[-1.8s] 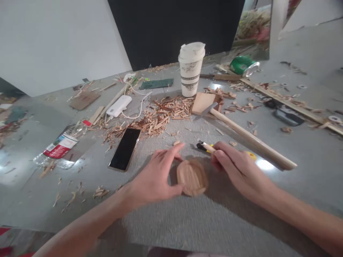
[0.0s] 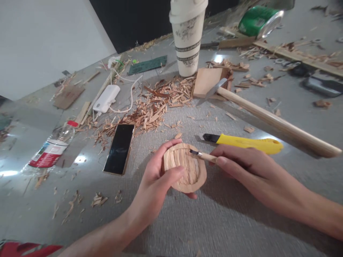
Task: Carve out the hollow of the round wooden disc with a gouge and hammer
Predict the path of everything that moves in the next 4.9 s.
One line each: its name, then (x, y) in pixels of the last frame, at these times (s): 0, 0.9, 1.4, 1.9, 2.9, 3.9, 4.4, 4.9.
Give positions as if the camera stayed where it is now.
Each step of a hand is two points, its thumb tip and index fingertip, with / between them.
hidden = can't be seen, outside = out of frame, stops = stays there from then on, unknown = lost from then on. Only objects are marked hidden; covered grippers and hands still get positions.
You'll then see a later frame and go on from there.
round wooden disc: (185, 168) (188, 168) (187, 168) (194, 178) (194, 176) (190, 152) stops
small wooden-handled gouge: (211, 158) (217, 161) (224, 155) (216, 176) (213, 177) (199, 126) (177, 126) (180, 132)
wooden-handled hammer: (271, 119) (271, 119) (271, 119) (271, 119) (271, 119) (268, 111) (262, 158) (231, 161)
left hand: (186, 165)/(181, 142) (194, 169)/(185, 145) (187, 167)/(172, 163) (191, 201)/(189, 163) (210, 211)/(189, 162) (193, 134)/(196, 141) (183, 133)/(184, 135) (185, 140)/(189, 142)
right hand: (212, 156)/(216, 173) (216, 163)/(218, 166) (222, 161)/(218, 163) (218, 177)/(219, 181) (217, 179)/(216, 184) (251, 109)/(258, 112) (229, 136)/(239, 153) (206, 151)/(206, 155)

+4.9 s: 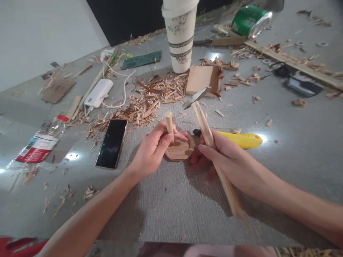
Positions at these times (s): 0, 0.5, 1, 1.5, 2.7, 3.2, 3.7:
small wooden-handled gouge: (170, 126) (170, 124) (175, 128) (173, 129) (184, 133) (186, 133) (189, 132)
wooden-handled hammer: (215, 153) (216, 153) (217, 155) (217, 155) hidden hidden (318, 118)
left hand: (174, 134)/(179, 136) (173, 133)/(179, 135) (176, 136)/(183, 137) (175, 135)/(186, 133) (182, 140)/(192, 138) stops

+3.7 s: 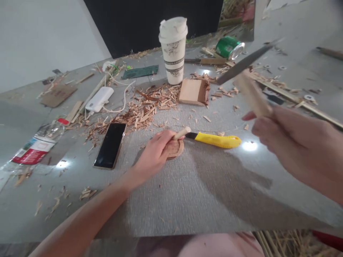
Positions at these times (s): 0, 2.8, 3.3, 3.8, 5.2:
round wooden disc: (174, 147) (185, 166) (184, 166) (184, 165) (181, 160)
small wooden-handled gouge: (180, 134) hidden hidden (196, 166) (192, 170)
wooden-handled hammer: (273, 123) (227, 123) stops
left hand: (176, 141)/(183, 140) (181, 185)/(178, 154) (180, 185)/(177, 154) (181, 186)/(176, 153) (183, 180)/(171, 155)

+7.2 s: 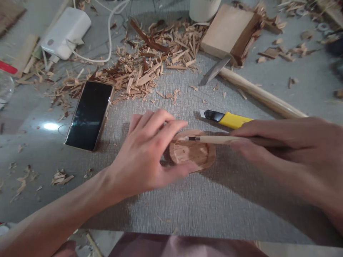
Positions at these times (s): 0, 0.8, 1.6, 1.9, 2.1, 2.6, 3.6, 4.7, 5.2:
round wooden disc: (192, 151) (198, 159) (203, 158) (205, 167) (204, 163) (191, 158) stops
small wooden-handled gouge: (221, 140) (235, 156) (240, 159) (241, 161) (230, 159) (186, 126) (193, 142) (207, 145) (207, 144)
wooden-handled hammer: (274, 102) (274, 102) (274, 102) (274, 102) (274, 102) (273, 106) (263, 119) hidden outside
yellow utility knife: (240, 121) (240, 121) (240, 121) (240, 121) (240, 121) (240, 121) (237, 131) (234, 127) (234, 127)
left hand: (190, 158)/(187, 128) (204, 162)/(218, 137) (212, 158)/(217, 154) (212, 157)/(213, 160) (210, 157)/(212, 161) (197, 146)/(198, 146) (198, 156)/(199, 157) (199, 158)/(213, 148) (196, 157)/(203, 151)
right hand: (227, 139)/(228, 150) (226, 159)/(238, 170) (228, 159)/(247, 174) (228, 162)/(238, 168) (265, 153)/(248, 143) (286, 104)/(279, 108) (256, 120)/(266, 118) unknown

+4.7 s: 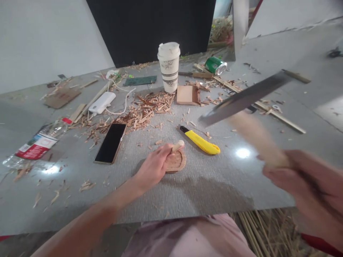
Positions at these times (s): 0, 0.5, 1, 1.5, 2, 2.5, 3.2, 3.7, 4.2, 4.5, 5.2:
small wooden-handled gouge: (176, 147) (177, 147) (177, 147) (176, 149) (171, 150) (184, 155) (181, 162) (181, 161) (179, 154) (186, 129) (179, 142)
wooden-handled hammer: hidden (260, 165) (249, 165) (222, 127) (205, 126) stops
left hand: (173, 153)/(181, 150) (171, 154)/(177, 152) (171, 153)/(176, 154) (171, 178)/(171, 147) (174, 177)/(171, 149) (175, 178)/(171, 148) (175, 177)/(170, 148) (175, 177)/(170, 149) (174, 178)/(170, 148) (170, 161)/(163, 149) (159, 153)/(156, 161)

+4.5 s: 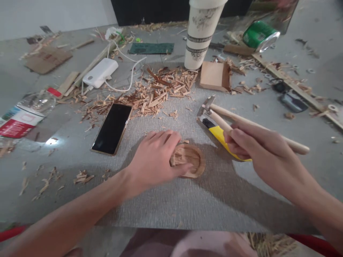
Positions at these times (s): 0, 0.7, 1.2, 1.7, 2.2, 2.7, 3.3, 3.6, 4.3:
round wooden disc: (188, 161) (191, 160) (190, 160) (187, 159) (200, 158) (198, 158) (196, 158) (196, 158) (200, 156)
small wooden-handled gouge: (223, 126) (201, 140) (202, 141) (206, 138) (225, 128) (222, 129) (218, 149) (216, 154) (224, 157)
left hand: (189, 163)/(180, 146) (175, 151)/(169, 160) (165, 138)/(167, 138) (172, 149)/(179, 144) (202, 185)/(191, 137) (202, 183)/(191, 140) (181, 171)/(186, 141) (186, 168)/(189, 140) (204, 160)/(206, 144)
right hand: (227, 130)/(232, 149) (203, 154)/(215, 157) (200, 153)/(215, 158) (197, 156)/(213, 158) (210, 149)/(224, 157) (211, 150)/(222, 158) (217, 150)/(214, 149) (216, 156)/(212, 160) (219, 157)/(217, 161)

